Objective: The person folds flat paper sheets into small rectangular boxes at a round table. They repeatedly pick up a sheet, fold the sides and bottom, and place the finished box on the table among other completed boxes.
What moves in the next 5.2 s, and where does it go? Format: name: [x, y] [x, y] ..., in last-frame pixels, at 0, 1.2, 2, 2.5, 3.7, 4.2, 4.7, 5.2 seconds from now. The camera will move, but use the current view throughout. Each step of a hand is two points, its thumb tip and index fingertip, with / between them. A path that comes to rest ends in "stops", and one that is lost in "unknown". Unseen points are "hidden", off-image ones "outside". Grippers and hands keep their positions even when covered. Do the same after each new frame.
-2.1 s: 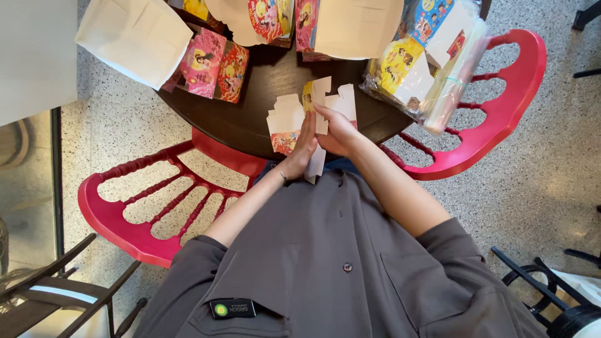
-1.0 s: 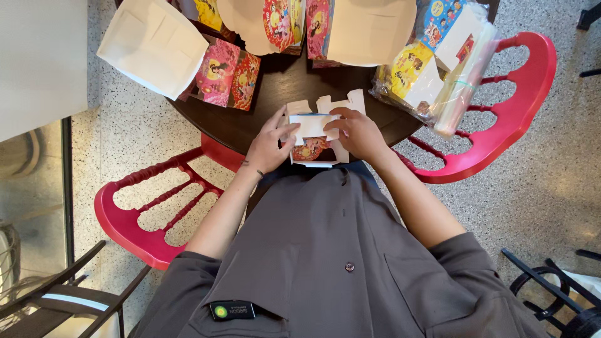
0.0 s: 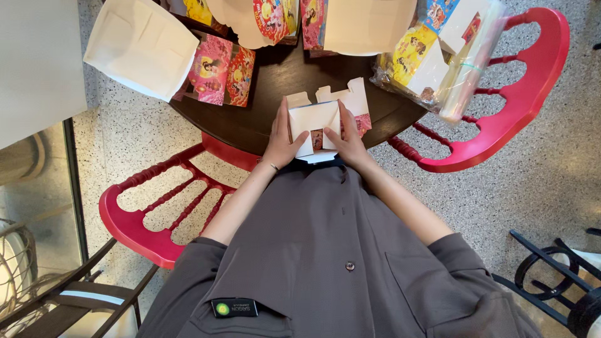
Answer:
printed paper box with cartoon panels: [315, 130] [316, 132] [318, 123] [318, 124] [315, 128] [317, 137] [316, 142] [314, 125]
left hand: [305, 134]/[284, 99] [312, 134]/[307, 101] [317, 131]/[306, 105] [318, 137]/[304, 98] [314, 132]/[295, 105] [307, 117]/[295, 113] [299, 127]/[285, 113] [292, 110]/[293, 105]
right hand: [326, 131]/[339, 102] [326, 130]/[337, 96] [332, 149]/[332, 145] [334, 135]/[341, 141] [328, 134]/[337, 112] [324, 128]/[330, 109] [330, 131]/[331, 109] [326, 118]/[337, 87]

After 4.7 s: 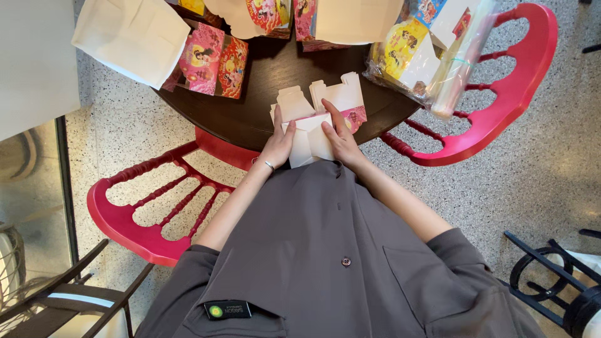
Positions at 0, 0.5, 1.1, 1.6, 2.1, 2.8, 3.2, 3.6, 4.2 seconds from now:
printed paper box with cartoon panels: [311, 139] [309, 122] [309, 140] [293, 122] [272, 124] outside outside hidden hidden
left hand: [293, 122]/[280, 109] [287, 105]/[288, 101] [300, 140]/[283, 116] [261, 113]/[265, 102] [214, 127]/[224, 102] [60, 46]/[74, 25] [72, 80]/[87, 63] [242, 145]/[234, 130] [294, 146]/[274, 104]
right hand: [324, 126]/[326, 104] [320, 113]/[331, 81] [320, 152]/[331, 111] [303, 131]/[302, 94] [281, 127]/[271, 110] outside unknown

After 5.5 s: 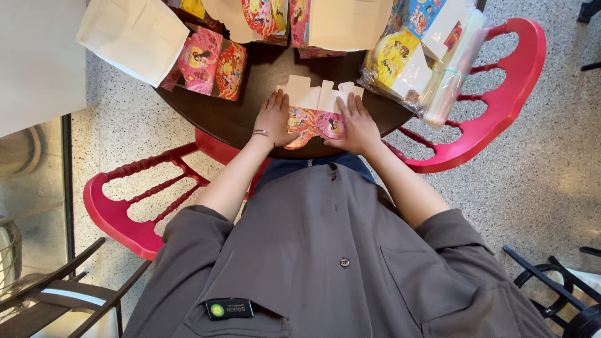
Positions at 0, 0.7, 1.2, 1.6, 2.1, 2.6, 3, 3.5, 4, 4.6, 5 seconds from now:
printed paper box with cartoon panels: [316, 110] [318, 107] [328, 110] [308, 117] [307, 121] [315, 116] [316, 131] [311, 135] [299, 124] [292, 126] [297, 122]
left hand: [300, 134]/[285, 91] [292, 119]/[299, 109] [291, 131]/[295, 114] [278, 133]/[283, 113] [270, 146]/[283, 127] [271, 148]/[266, 118] [286, 114]/[278, 87] [279, 124]/[285, 95] [273, 125]/[277, 105] [277, 129]/[273, 125] [283, 113]/[284, 104]
right hand: [327, 140]/[342, 95] [341, 137]/[343, 113] [340, 127]/[361, 106] [331, 126]/[315, 109] [339, 144]/[316, 130] [350, 127]/[340, 123] [349, 114]/[351, 109] [333, 106]/[326, 88] [322, 116]/[325, 99] [322, 120]/[313, 118] [305, 109]/[303, 97]

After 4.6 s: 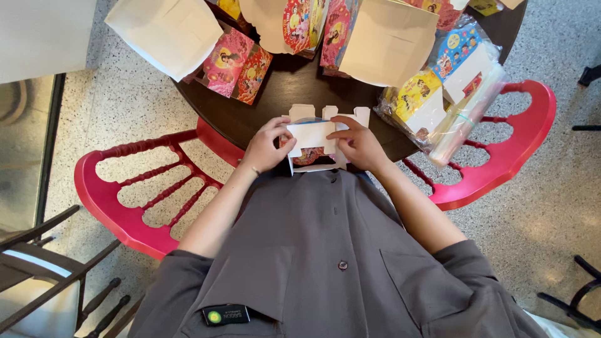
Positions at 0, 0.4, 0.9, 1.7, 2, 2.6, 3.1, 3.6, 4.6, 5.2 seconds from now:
printed paper box with cartoon panels: [314, 144] [316, 139] [320, 140] [314, 138] [313, 138] [319, 145] [324, 130] [321, 131] [323, 131] [313, 150]
left hand: [296, 143]/[292, 138] [302, 127]/[303, 118] [294, 154]/[285, 124] [304, 141]/[282, 113] [303, 142]/[278, 116] [299, 151]/[296, 128] [317, 142]/[311, 151] [314, 139]/[302, 138] [317, 141]/[296, 116] [296, 139]/[298, 143]
right hand: [341, 142]/[332, 138] [324, 126]/[323, 115] [351, 138]/[351, 143] [329, 140]/[340, 147] [334, 137]/[339, 146] [337, 177]/[330, 159] [339, 140]/[336, 147] [331, 137]/[336, 146] [335, 136]/[349, 116] [327, 142]/[323, 117]

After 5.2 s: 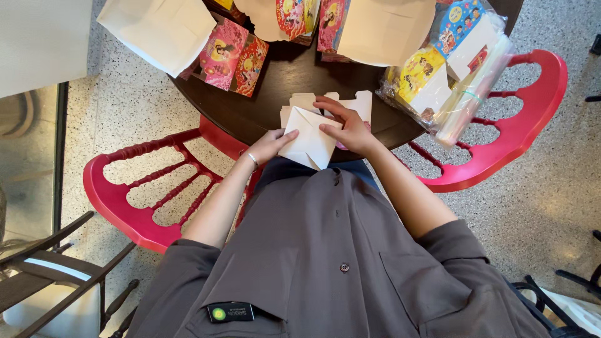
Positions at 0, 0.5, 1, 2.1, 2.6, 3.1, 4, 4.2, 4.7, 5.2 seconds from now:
printed paper box with cartoon panels: [311, 137] [316, 146] [314, 132] [307, 124] outside hidden hidden hidden hidden hidden
printed paper box with cartoon panels: [340, 107] [340, 107] [340, 107] [340, 107] [340, 107] [340, 107] [337, 131] [339, 134] [331, 151] [332, 141]
left hand: [293, 127]/[297, 131] [299, 137]/[286, 112] [291, 121]/[290, 104] [278, 119]/[263, 82] [276, 91]/[273, 61] [304, 128]/[301, 107] [305, 151]/[301, 124] [305, 154]/[302, 121] [289, 123]/[288, 118] [318, 150]/[298, 97]
right hand: [325, 128]/[319, 103] [336, 133]/[344, 108] [334, 126]/[341, 101] [353, 121]/[346, 96] outside outside [354, 149]/[351, 138] [354, 142]/[353, 136] [361, 128]/[366, 110] [354, 139]/[357, 140]

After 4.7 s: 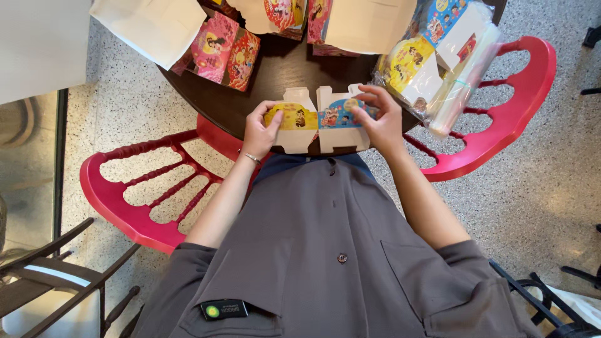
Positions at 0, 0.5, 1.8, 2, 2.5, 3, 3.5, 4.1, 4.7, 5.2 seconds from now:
printed paper box with cartoon panels: [317, 125] [317, 114] [300, 148] [303, 161] [299, 126] [291, 123] [279, 121] [285, 117] [285, 122] [280, 127]
left hand: [282, 113]/[281, 108] [310, 138]/[288, 85] [275, 161]/[285, 141] [268, 182]/[278, 163] [269, 128]/[262, 109] [283, 133]/[269, 111] [284, 141]/[281, 130] [287, 110]/[286, 104] [291, 138]/[266, 110] [291, 128]/[261, 107]
right hand: [351, 113]/[355, 96] [345, 125]/[349, 127] [340, 141]/[327, 130] [347, 162]/[331, 146] [338, 144]/[333, 129] [323, 122]/[321, 93] [316, 117]/[313, 113] [310, 103]/[310, 95] [317, 128]/[326, 133] [316, 121]/[329, 128]

